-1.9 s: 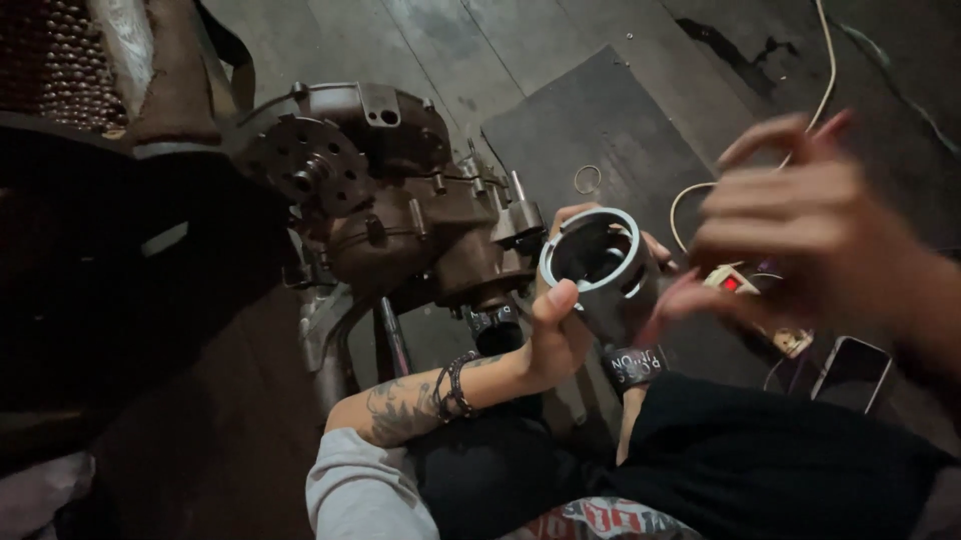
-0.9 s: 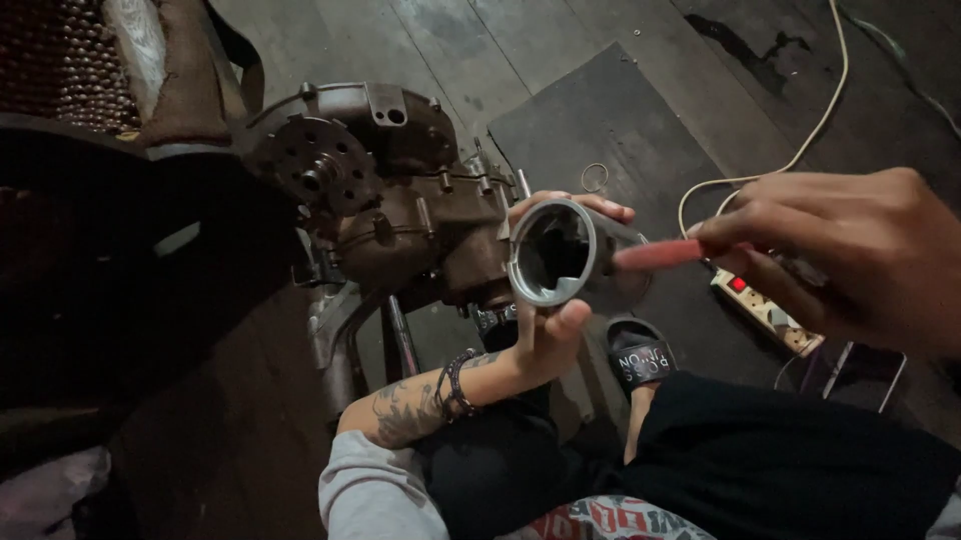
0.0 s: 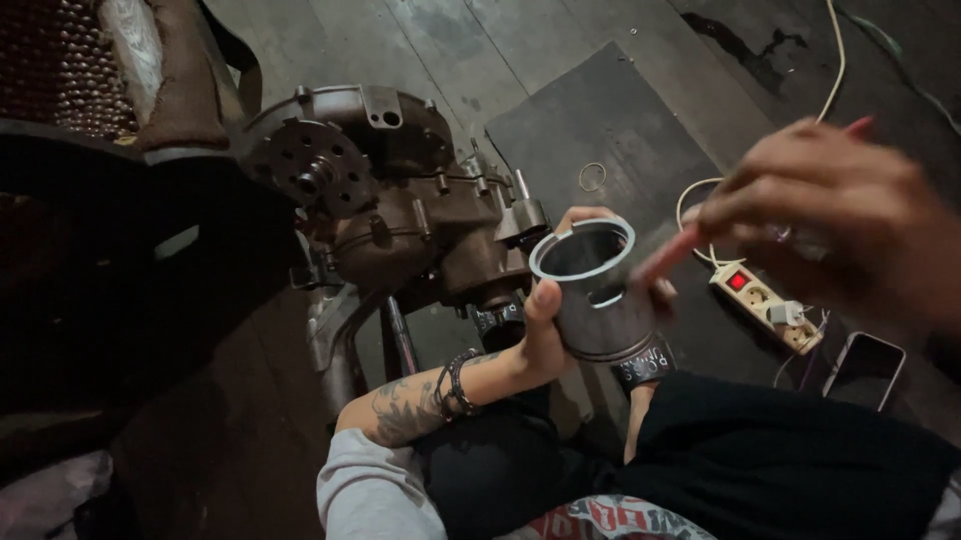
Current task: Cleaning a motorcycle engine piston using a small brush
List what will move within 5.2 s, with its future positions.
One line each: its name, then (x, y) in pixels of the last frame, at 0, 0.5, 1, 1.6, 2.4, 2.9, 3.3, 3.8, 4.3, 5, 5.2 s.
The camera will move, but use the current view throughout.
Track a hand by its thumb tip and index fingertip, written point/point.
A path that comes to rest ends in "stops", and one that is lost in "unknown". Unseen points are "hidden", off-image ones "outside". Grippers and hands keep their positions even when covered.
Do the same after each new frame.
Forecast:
silver metal engine piston: (595, 289) (606, 279) (601, 276) (608, 279) (669, 338) (739, 325) (706, 302) (666, 296) (624, 288) (542, 304) (556, 296)
small red-handled brush: (746, 206) (752, 190) (739, 231) (744, 273) (817, 379) (827, 307) (804, 312) (766, 336) (771, 198) (623, 215) (641, 307)
left hand: (555, 280)/(612, 222) (581, 277)/(617, 211) (579, 275)/(613, 215) (587, 265)/(627, 223) (652, 272)/(706, 302) (745, 291)/(744, 296) (721, 327)/(695, 281) (668, 300)/(668, 273) (616, 287)/(639, 256) (500, 301)/(563, 275) (515, 302)/(566, 281)
right hand: (720, 263)/(704, 236) (717, 254)/(704, 239) (712, 276)/(687, 258) (754, 320)/(728, 306) (824, 397)/(857, 372) (826, 290)/(839, 273) (793, 307)/(798, 294) (768, 339)/(788, 335) (731, 235)/(771, 213) (651, 253)/(614, 221) (685, 337)/(583, 309)

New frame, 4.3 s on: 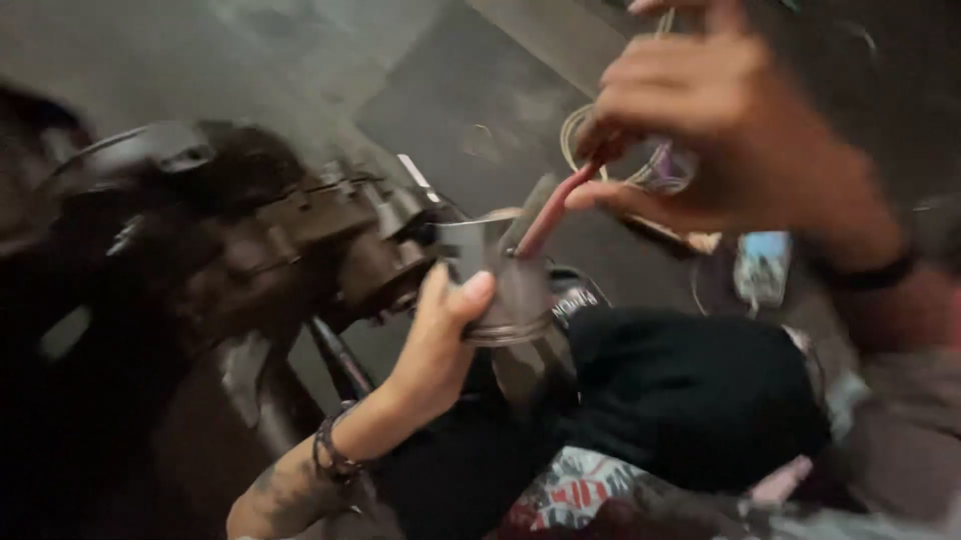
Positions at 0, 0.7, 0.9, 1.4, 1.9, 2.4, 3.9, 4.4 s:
silver metal engine piston: (499, 278) (432, 312) (446, 298) (460, 293) (449, 305) (448, 303) (444, 312) (462, 318)
small red-handled brush: (593, 158) (473, 203) (520, 293) (550, 275) (515, 277) (494, 226) (535, 258) (536, 262)
left hand: (484, 286)/(510, 235) (386, 325)/(446, 273) (404, 319)/(454, 276) (415, 312)/(428, 248) (399, 320)/(414, 255) (401, 321)/(412, 255) (398, 323)/(399, 256) (405, 322)/(426, 255)
right hand: (568, 206)/(597, 174) (515, 233)/(464, 213) (572, 309)/(464, 313) (604, 296)/(505, 297) (548, 289)/(458, 306) (506, 277)/(436, 276) (546, 294)/(470, 302) (531, 292)/(484, 290)

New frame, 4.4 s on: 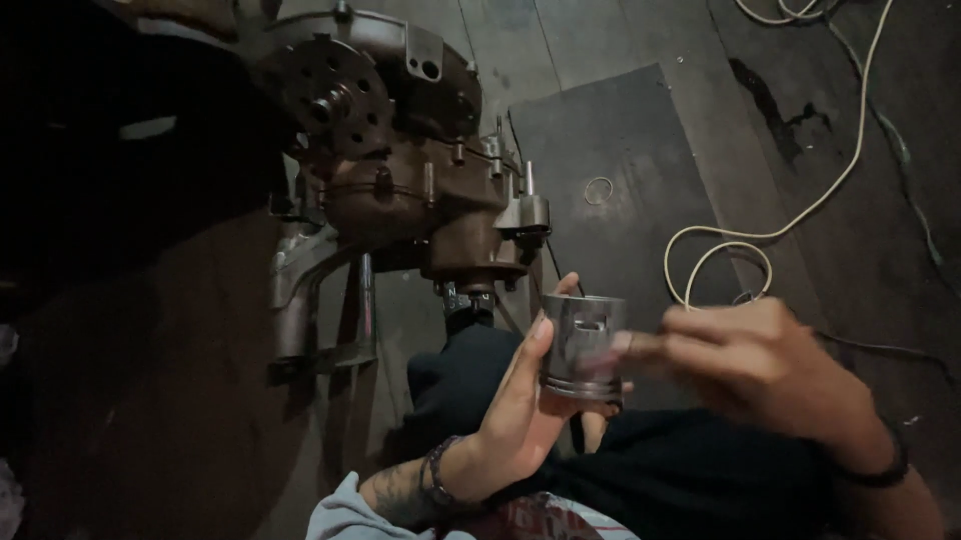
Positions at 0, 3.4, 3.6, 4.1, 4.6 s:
small red-handled brush: (694, 348) hidden hidden hidden (809, 271)
left hand: (544, 320)/(576, 277) (548, 320)/(599, 282) stops

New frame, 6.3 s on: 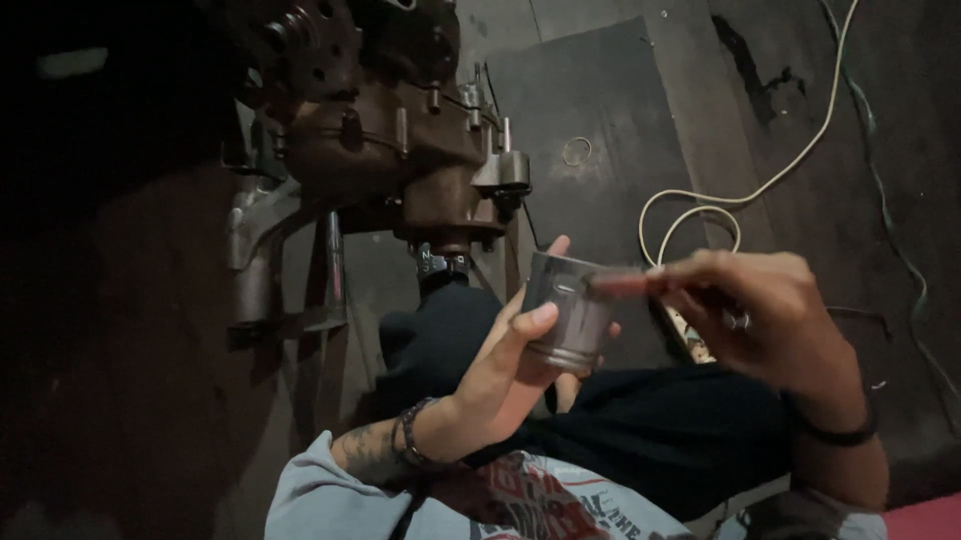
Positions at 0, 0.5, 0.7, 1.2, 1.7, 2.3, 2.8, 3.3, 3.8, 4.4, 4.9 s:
small red-handled brush: (676, 282) (649, 342) (675, 307) (683, 261) (683, 278) (707, 258) (677, 281) (699, 234) (663, 286) (674, 270) (685, 229)
left hand: (547, 312)/(566, 242) (550, 315)/(569, 244) (551, 319)/(570, 248) (516, 289)/(550, 231) (550, 329)/(589, 289) (556, 331)/(567, 286) (536, 325)/(570, 276) (523, 315)/(569, 276) (526, 316)/(558, 269) (538, 322)/(556, 265) (546, 327)/(557, 264)
right hand: (668, 316)/(661, 298) (653, 361)/(644, 352) (678, 337)/(662, 325) (665, 310)/(643, 282) (648, 317)/(648, 306) (645, 296)/(659, 298) (616, 331)/(652, 322) (623, 296)/(660, 284) (584, 345)/(620, 321) (594, 328)/(629, 303) (603, 283)/(643, 275)

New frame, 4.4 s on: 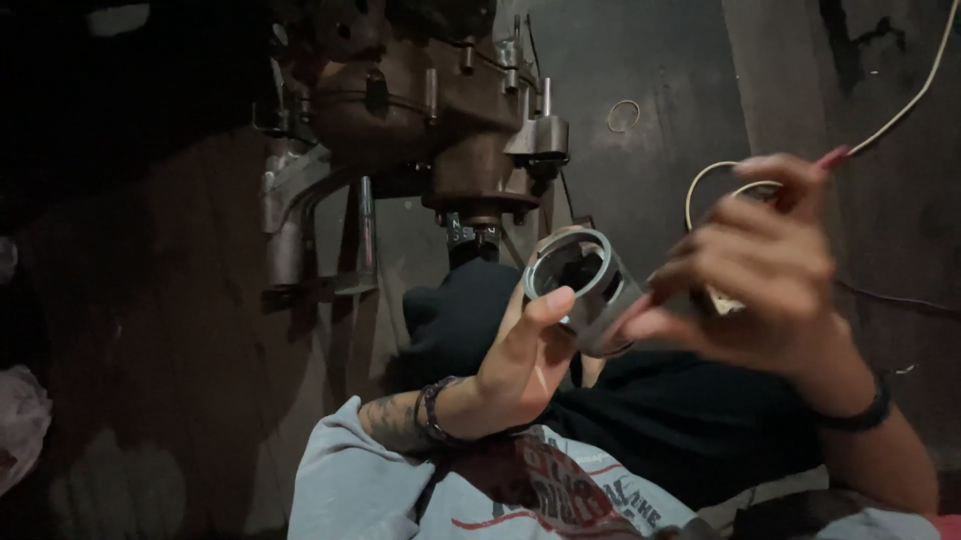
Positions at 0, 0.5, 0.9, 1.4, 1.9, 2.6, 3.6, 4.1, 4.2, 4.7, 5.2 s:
silver metal engine piston: (587, 291) (592, 296) (594, 298) (568, 277) (568, 278) (582, 278) (586, 308) (577, 310) (580, 312) (588, 319) (585, 321)
small red-handled brush: (718, 249) (735, 205) (776, 169) (702, 302) (684, 291) (710, 278) (720, 347) (751, 313) (719, 332) (727, 304) (705, 351)
left hand: (564, 296)/(589, 238) (572, 302)/(591, 237) (553, 293)/(595, 235) (521, 275)/(585, 230) (526, 282)/(584, 233) (522, 267)/(593, 241) (557, 293)/(615, 274) (534, 276)/(600, 268) (535, 278)/(607, 271) (550, 288)/(605, 278) (550, 299)/(602, 280)
right hand: (623, 306)/(665, 282) (637, 259)/(683, 253) (722, 168)/(753, 169) (683, 323)/(656, 277) (669, 317)/(642, 265) (679, 327)/(634, 290) (683, 397)/(633, 363) (721, 343)/(684, 311) (691, 373)/(645, 344) (701, 343)/(658, 310) (681, 381)/(642, 364)

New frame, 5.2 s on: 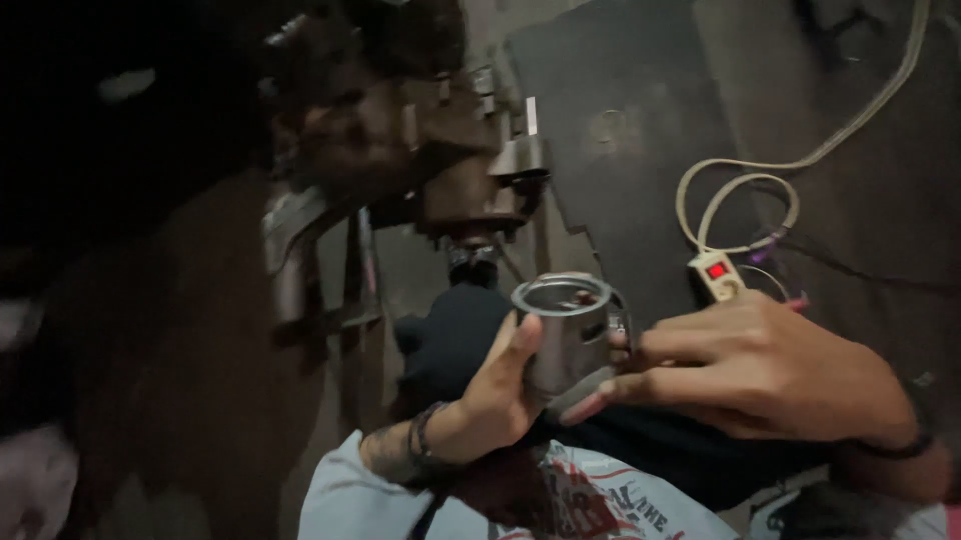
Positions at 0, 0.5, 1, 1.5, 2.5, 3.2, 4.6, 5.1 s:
silver metal engine piston: (568, 337) (567, 341) (568, 345) (571, 343) (606, 350) (671, 358) (601, 250) (604, 244)
small red-handled brush: (680, 359) (747, 240) (707, 277) (798, 195) outside (775, 388) outside (833, 223)
left hand: (529, 319)/(583, 294) (537, 327)/(571, 298) (551, 335)/(578, 286) (549, 328)/(605, 299) (593, 347)/(643, 323) (695, 390)/(677, 317) (628, 287)/(583, 196) (629, 283)/(580, 188)
right hand: (660, 390)/(620, 377) (657, 294)/(676, 298) (629, 331)/(643, 309) (663, 248)/(696, 217) (922, 254)/outside (768, 400)/(806, 390) (924, 228)/(902, 195) (708, 239)/(706, 204)

